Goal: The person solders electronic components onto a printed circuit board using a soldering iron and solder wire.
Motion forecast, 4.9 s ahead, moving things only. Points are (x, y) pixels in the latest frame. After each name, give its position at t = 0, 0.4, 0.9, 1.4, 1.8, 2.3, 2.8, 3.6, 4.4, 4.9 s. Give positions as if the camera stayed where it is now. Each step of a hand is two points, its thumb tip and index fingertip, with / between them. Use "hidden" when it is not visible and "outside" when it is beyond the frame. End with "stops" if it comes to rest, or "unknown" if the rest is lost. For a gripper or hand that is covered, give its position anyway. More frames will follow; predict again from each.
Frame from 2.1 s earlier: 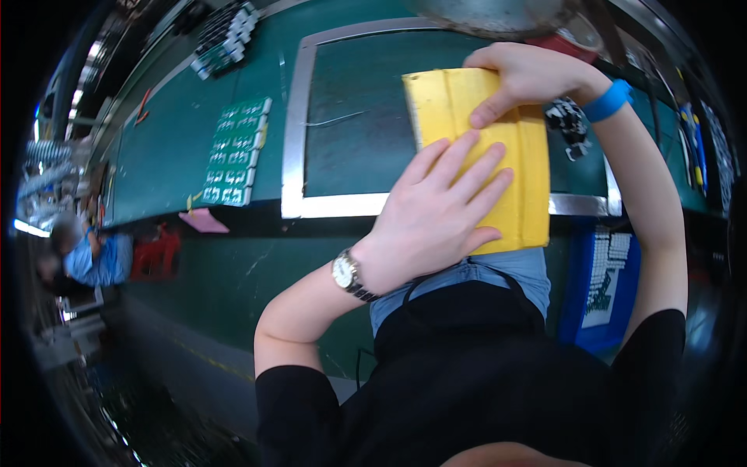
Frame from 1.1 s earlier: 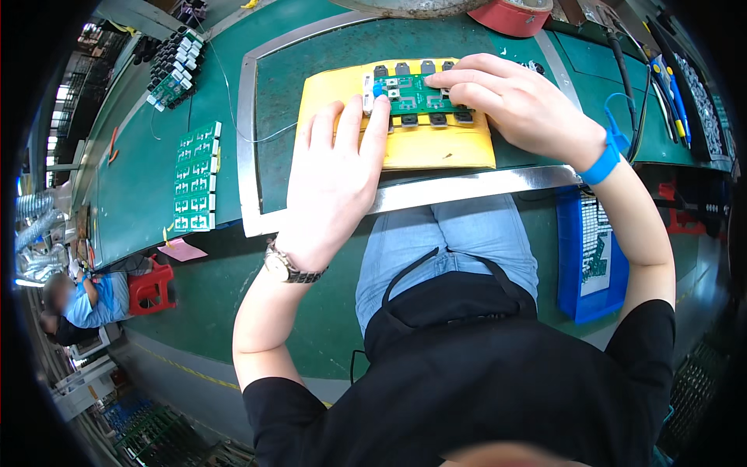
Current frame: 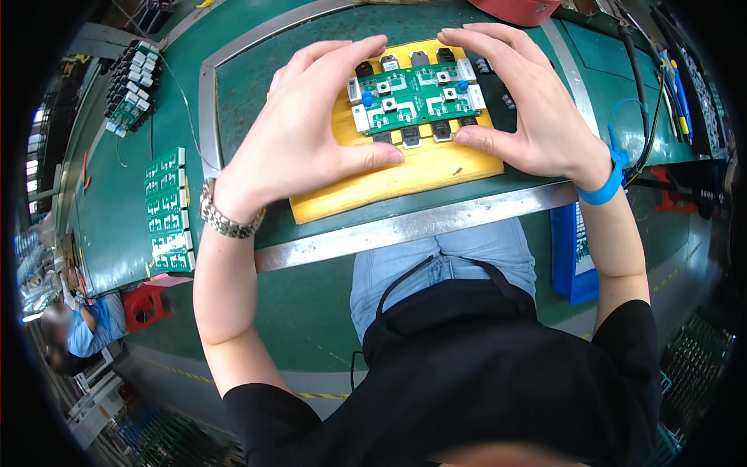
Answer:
left hand: (385, 153)/(384, 44) (381, 160)/(379, 40) (393, 151)/(398, 37) (396, 154)/(394, 35) (392, 150)/(397, 36) (365, 153)/(379, 26) (363, 158)/(364, 28) (370, 159)/(368, 31) (377, 153)/(383, 38) (387, 149)/(394, 39)
right hand: (463, 127)/(446, 35) (472, 137)/(444, 44) (463, 137)/(430, 51) (459, 140)/(421, 49) (463, 133)/(421, 49) (469, 137)/(421, 51) (482, 122)/(443, 32) (485, 128)/(446, 44) (465, 134)/(434, 48) (498, 124)/(433, 39)

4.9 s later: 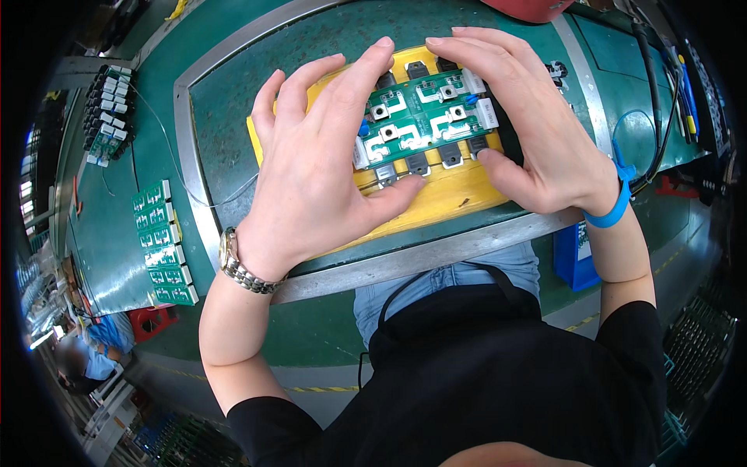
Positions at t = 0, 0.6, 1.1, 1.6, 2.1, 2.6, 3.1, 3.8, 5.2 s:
solder wire: (194, 198) (194, 198) (210, 203) (224, 207) (339, 144) (343, 79) (304, 73) (321, 75) (322, 73)
soldering iron with teal band: (641, 47) (641, 47) (641, 47) (641, 47) (641, 47) (629, 21) (658, 90) (723, 155) (627, 23)
left hand: (385, 173)/(388, 50) (390, 179)/(383, 40) (296, 100)/(208, 9) (213, 210)/(211, 207) (295, 113)/(308, 96) (339, 71)/(334, 68) (292, 80)/(291, 75) (291, 82)/(289, 81) (303, 78)/(299, 79)
right hand: (508, 146)/(437, 50) (511, 152)/(452, 52) (515, 131)/(473, 29) (660, 76)/(629, 32) (658, 58)/(631, 33) (659, 43)/(646, 28) (665, 109)/(656, 88) (723, 165)/(718, 146) (638, 31)/(622, 20)

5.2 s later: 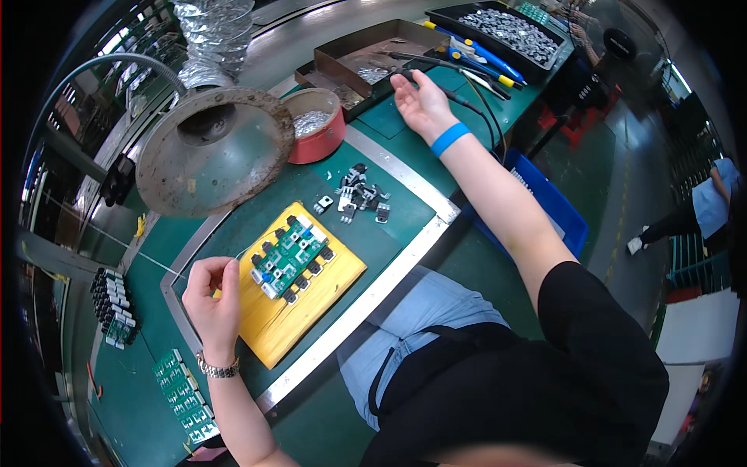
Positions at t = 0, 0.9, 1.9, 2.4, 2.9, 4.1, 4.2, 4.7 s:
solder wire: (233, 259) (234, 264) (223, 260) (236, 269) (224, 268) (220, 270) (222, 266) (209, 260)
black soldering iron: (434, 61) (434, 61) (450, 85) (461, 84) (467, 30) (477, 73) (477, 73) hidden
blue coiled grounding cord with clip: hidden hidden hidden hidden hidden (532, 112) (548, 155) (532, 171)
left hand: (231, 265)/(229, 266) (230, 269)/(228, 272) (225, 264)/(226, 266) (231, 272)/(231, 274) (221, 270)/(220, 273) (221, 274)/(220, 274) (219, 270)/(220, 270) (211, 267)/(211, 263)
right hand: (414, 71)/(402, 75) (433, 103)/(413, 105) (508, 152)/(504, 151) (513, 117)/(511, 121) (489, 50)/(491, 52) (546, 100)/(540, 93) (569, 138)/(566, 133) (534, 244)/(525, 239)

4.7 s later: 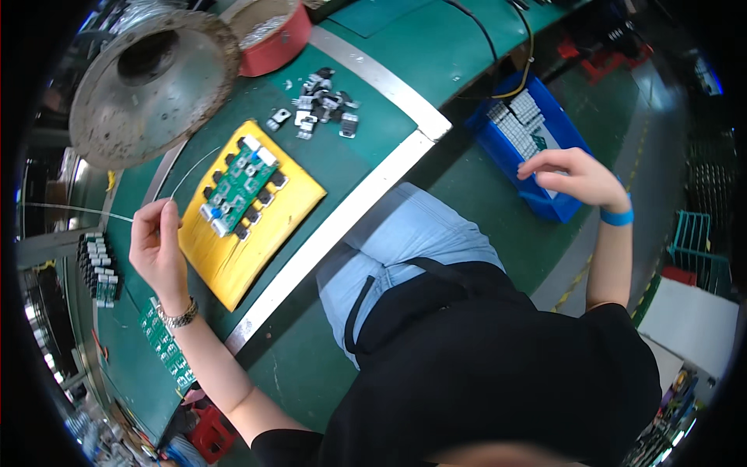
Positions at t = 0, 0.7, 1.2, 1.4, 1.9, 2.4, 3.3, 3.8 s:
solder wire: (170, 198) (166, 191) (184, 168) (184, 168) hidden hidden hidden hidden
blue coiled grounding cord with clip: (552, 95) (475, 144) (495, 191) (454, 203) (440, 218) (435, 229) (439, 162) (453, 172)
left hand: (169, 207)/(169, 203) (166, 202)/(166, 194) (458, 280)/(454, 254) (441, 154)/(469, 169) (422, 172)/(432, 176) (474, 258)/(475, 253) (444, 153)/(432, 145) (464, 146)/(460, 142)
right hand: (545, 181)/(534, 172) (576, 60)/(542, 55) (515, 225)/(519, 223) (487, 266)/(482, 264) (486, 208)/(475, 210) (392, 140)/(384, 126) (436, 184)/(435, 190) (441, 200)/(439, 207)

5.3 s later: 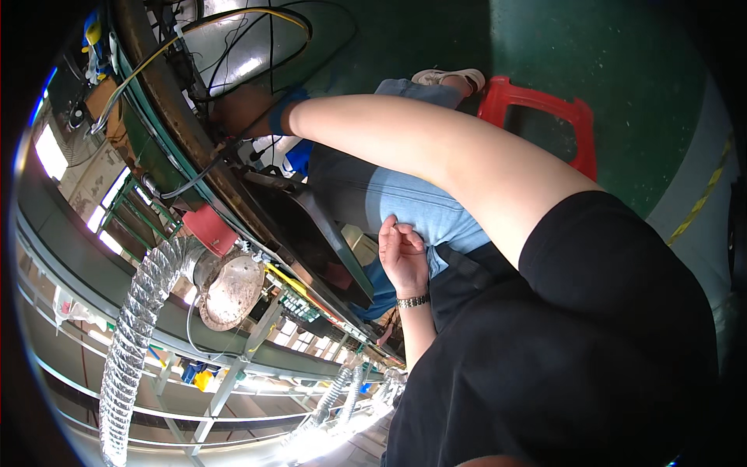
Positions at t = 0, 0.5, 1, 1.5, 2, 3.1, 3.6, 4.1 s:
solder wire: (260, 339) (260, 339) (260, 339) (260, 339) (260, 339) (260, 339) (260, 339) (283, 293)
soldering iron with teal band: (173, 193) (173, 193) (173, 193) (173, 193) (173, 193) (150, 184) (128, 144) (138, 224)
left hand: (389, 231)/(390, 216) (389, 228)/(390, 215) (390, 227)/(391, 215) (395, 220)/(399, 209) (405, 217)/(410, 203) (392, 339)/(381, 321) (370, 372)/(359, 353) (284, 288)/(276, 283)
right hand: (223, 129)/(216, 125) (224, 122)/(222, 119) (222, 126)/(221, 124) (269, 104)/(266, 93) (226, 117)/(222, 89) (118, 112)/(133, 110) (121, 93)/(122, 79) (108, 157)/(108, 149)

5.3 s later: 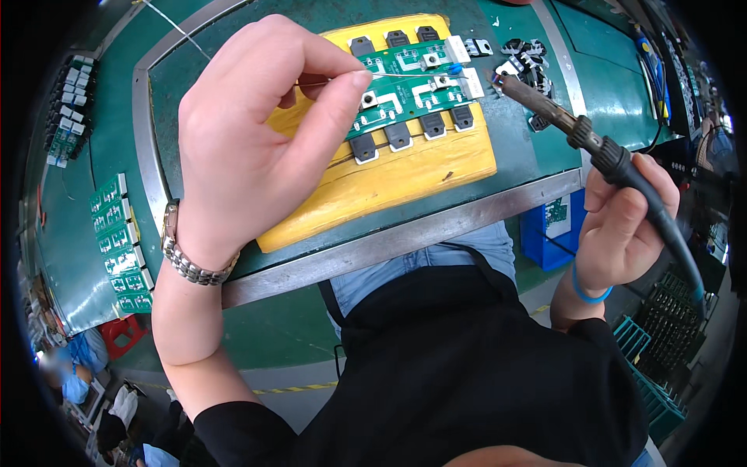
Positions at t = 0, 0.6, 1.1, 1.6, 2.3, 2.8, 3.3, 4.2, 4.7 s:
solder wire: (368, 75) (331, 1) (424, 16) outside (399, 74) hidden hidden hidden (382, 73)
soldering iron with teal band: (609, 158) (615, 135) (618, 133) (614, 157) (532, 187) (522, 184) (520, 185) (512, 183) (548, 181)
left hand: (343, 79)/(343, 74) (311, 46)/(351, 16) (387, 63)/(417, 31) (368, 24)/outside (377, 78)/(377, 68) unknown
right hand: (630, 204)/(637, 155) (612, 167)/(627, 132) (617, 164)/(630, 137) (608, 185)/(634, 159) (544, 219)/(606, 201) (539, 219)/(589, 199) (529, 219)/(596, 202) (526, 215)/(591, 195) (551, 219)/(612, 196)

